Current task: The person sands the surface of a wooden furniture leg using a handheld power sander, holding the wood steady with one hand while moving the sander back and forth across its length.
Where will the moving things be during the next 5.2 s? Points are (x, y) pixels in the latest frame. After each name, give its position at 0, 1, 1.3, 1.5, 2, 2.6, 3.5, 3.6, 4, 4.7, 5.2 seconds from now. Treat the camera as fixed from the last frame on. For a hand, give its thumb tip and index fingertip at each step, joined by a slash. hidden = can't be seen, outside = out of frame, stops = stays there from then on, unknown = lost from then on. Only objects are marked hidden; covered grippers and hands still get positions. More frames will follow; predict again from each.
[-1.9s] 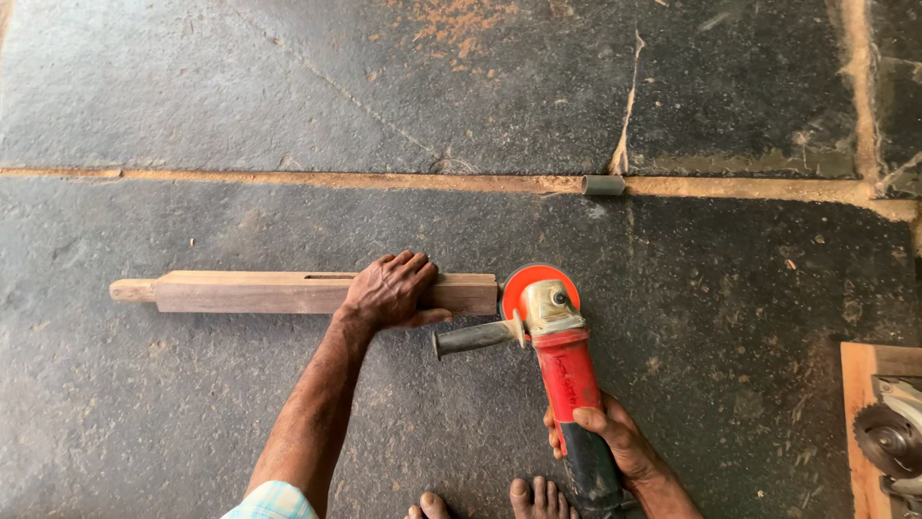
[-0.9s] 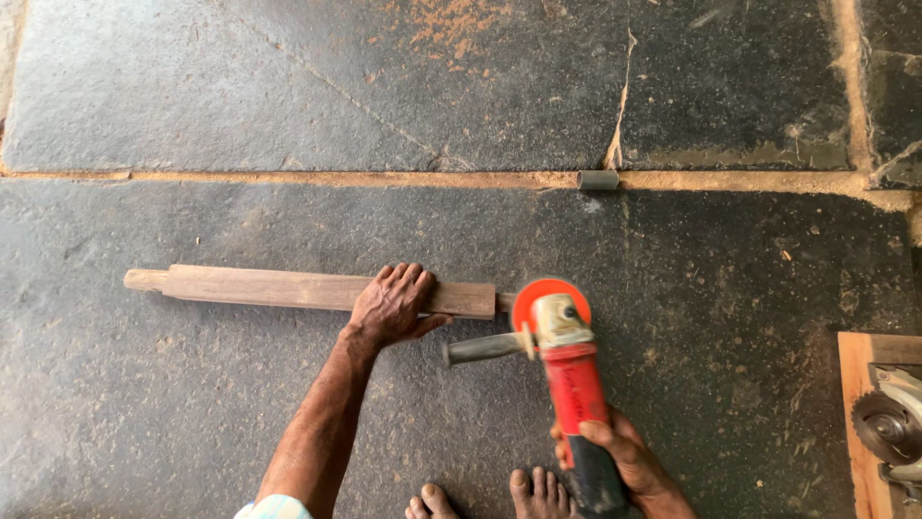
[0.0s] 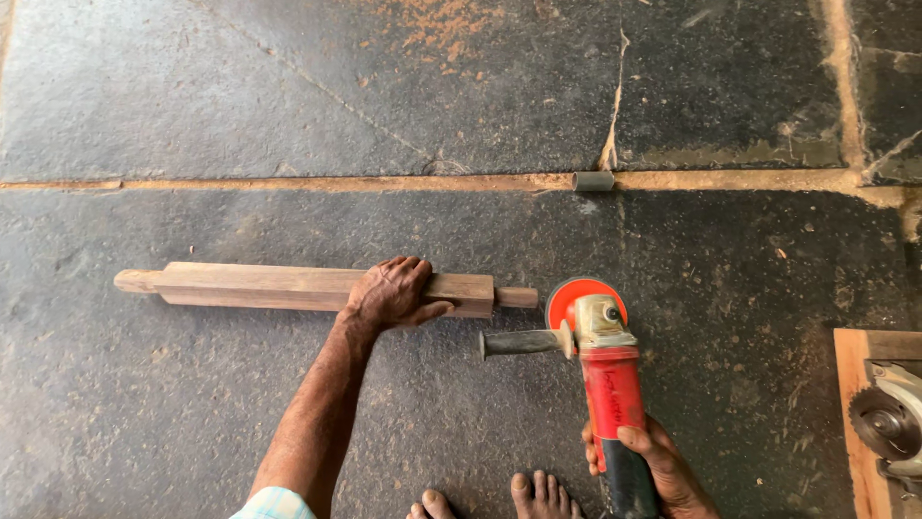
wooden furniture leg: (327, 288) (325, 279) (326, 279) (324, 289) (329, 304) (327, 296) (325, 284) (323, 285) (327, 277) (328, 301) (331, 313)
red handheld power sander: (612, 389) (562, 367) (623, 387) (621, 390) (590, 386) (579, 378) (616, 378) (597, 370) (607, 374) (573, 397) (568, 389)
left hand: (451, 309)/(422, 279) (449, 290)/(421, 269) (445, 307)/(430, 262) (446, 313)/(422, 274) (448, 319)/(421, 284) (447, 302)/(422, 276) (444, 284)/(426, 268) (444, 282)/(425, 268) (441, 298)/(424, 258) (441, 329)/(429, 285) (444, 338)/(430, 290)
right hand: (619, 427)/(593, 413) (575, 402)/(550, 393) (632, 429)/(605, 415) (633, 433)/(604, 418) (601, 425)/(575, 416) (593, 414)/(566, 404) (624, 417)/(593, 408) (608, 405)/(578, 399) (618, 412)/(590, 405) (586, 440)/(559, 436) (579, 429)/(556, 422)

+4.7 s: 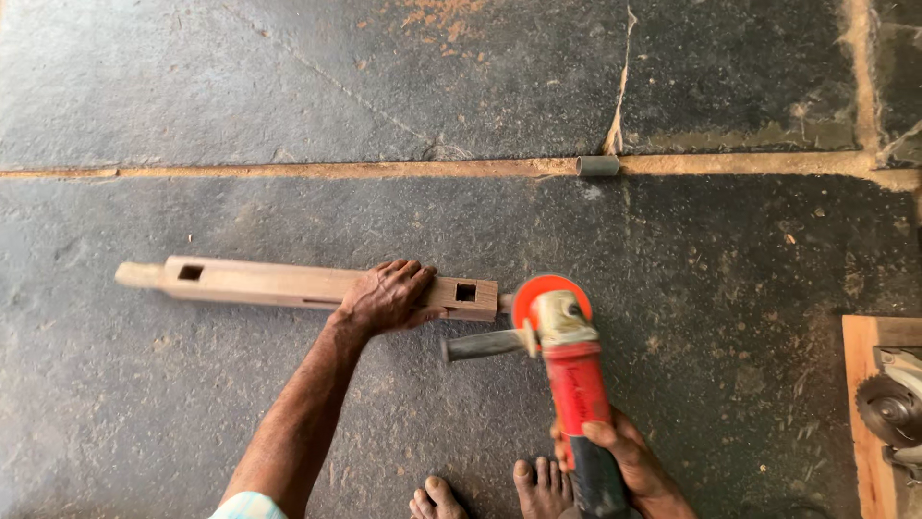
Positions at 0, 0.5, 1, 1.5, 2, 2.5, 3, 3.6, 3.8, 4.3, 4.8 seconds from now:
wooden furniture leg: (330, 288) (333, 300) (335, 299) (335, 295) (330, 289) (327, 281) (332, 279) (330, 278) (327, 287) (336, 324) (339, 322)
red handheld power sander: (578, 385) (572, 376) (594, 385) (569, 372) (619, 385) (622, 387) (590, 376) (584, 366) (624, 389) (612, 389) (578, 396)
left hand: (444, 316)/(432, 272) (448, 325)/(433, 277) (448, 320)/(435, 275) (446, 306)/(423, 275) (449, 298)/(423, 271) (447, 285)/(417, 262) (445, 299)/(415, 261) (444, 300)/(414, 262) (444, 307)/(416, 263) (448, 338)/(420, 301) (451, 321)/(416, 299)
right hand: (591, 428)/(563, 423) (584, 416)/(560, 409) (603, 426)/(584, 408) (579, 412)/(555, 404) (628, 427)/(598, 414) (632, 426)/(600, 418) (602, 411)/(575, 403) (599, 404)/(572, 392) (633, 428)/(604, 414) (631, 443)/(597, 427) (592, 438)/(568, 426)

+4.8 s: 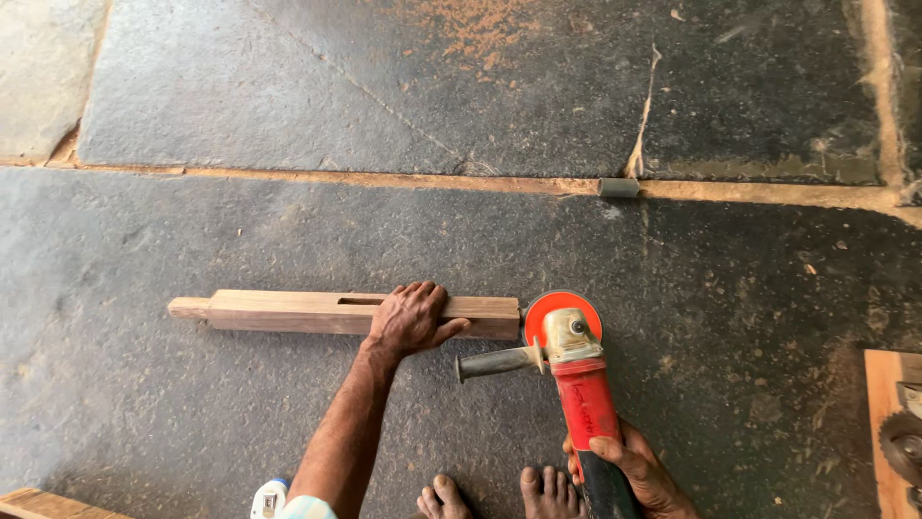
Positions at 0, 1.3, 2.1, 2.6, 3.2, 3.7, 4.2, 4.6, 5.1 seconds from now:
wooden furniture leg: (363, 314) (360, 309) (359, 298) (359, 291) (360, 281) (362, 277) (360, 283) (364, 278) (363, 275)
red handheld power sander: (585, 399) (624, 404) (626, 405) (623, 404) (632, 399) (614, 381) (601, 390) (612, 381) (607, 381)
left hand: (467, 321)/(436, 300) (465, 320)/(438, 297) (462, 328)/(451, 280) (463, 315)/(452, 279) (465, 303)/(447, 274) (466, 309)/(446, 269) (466, 317)/(446, 270) (471, 302)/(446, 271) (473, 293)/(445, 268)
right hand: (596, 438)/(574, 429) (633, 441)/(608, 427) (634, 444)/(607, 428) (631, 448)/(602, 434) (638, 437)/(614, 421) (624, 417)/(596, 408) (611, 429)/(587, 420) (622, 418)/(592, 414) (615, 419)/(591, 408)

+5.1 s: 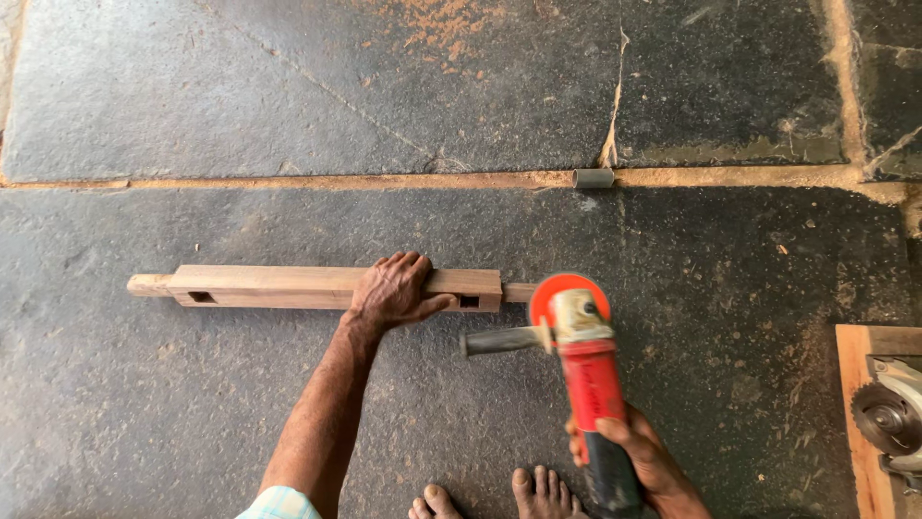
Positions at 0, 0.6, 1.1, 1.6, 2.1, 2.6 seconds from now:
wooden furniture leg: (336, 288) (336, 282) (336, 278) (336, 280) (337, 275) (338, 268)
red handheld power sander: (594, 383) (592, 377) (578, 369) (593, 379) (617, 388) (612, 378)
right hand: (604, 423)/(579, 410) (602, 417)/(575, 408) (594, 407)/(566, 398) (604, 415)/(576, 410) (626, 426)/(598, 415) (621, 417)/(592, 405)

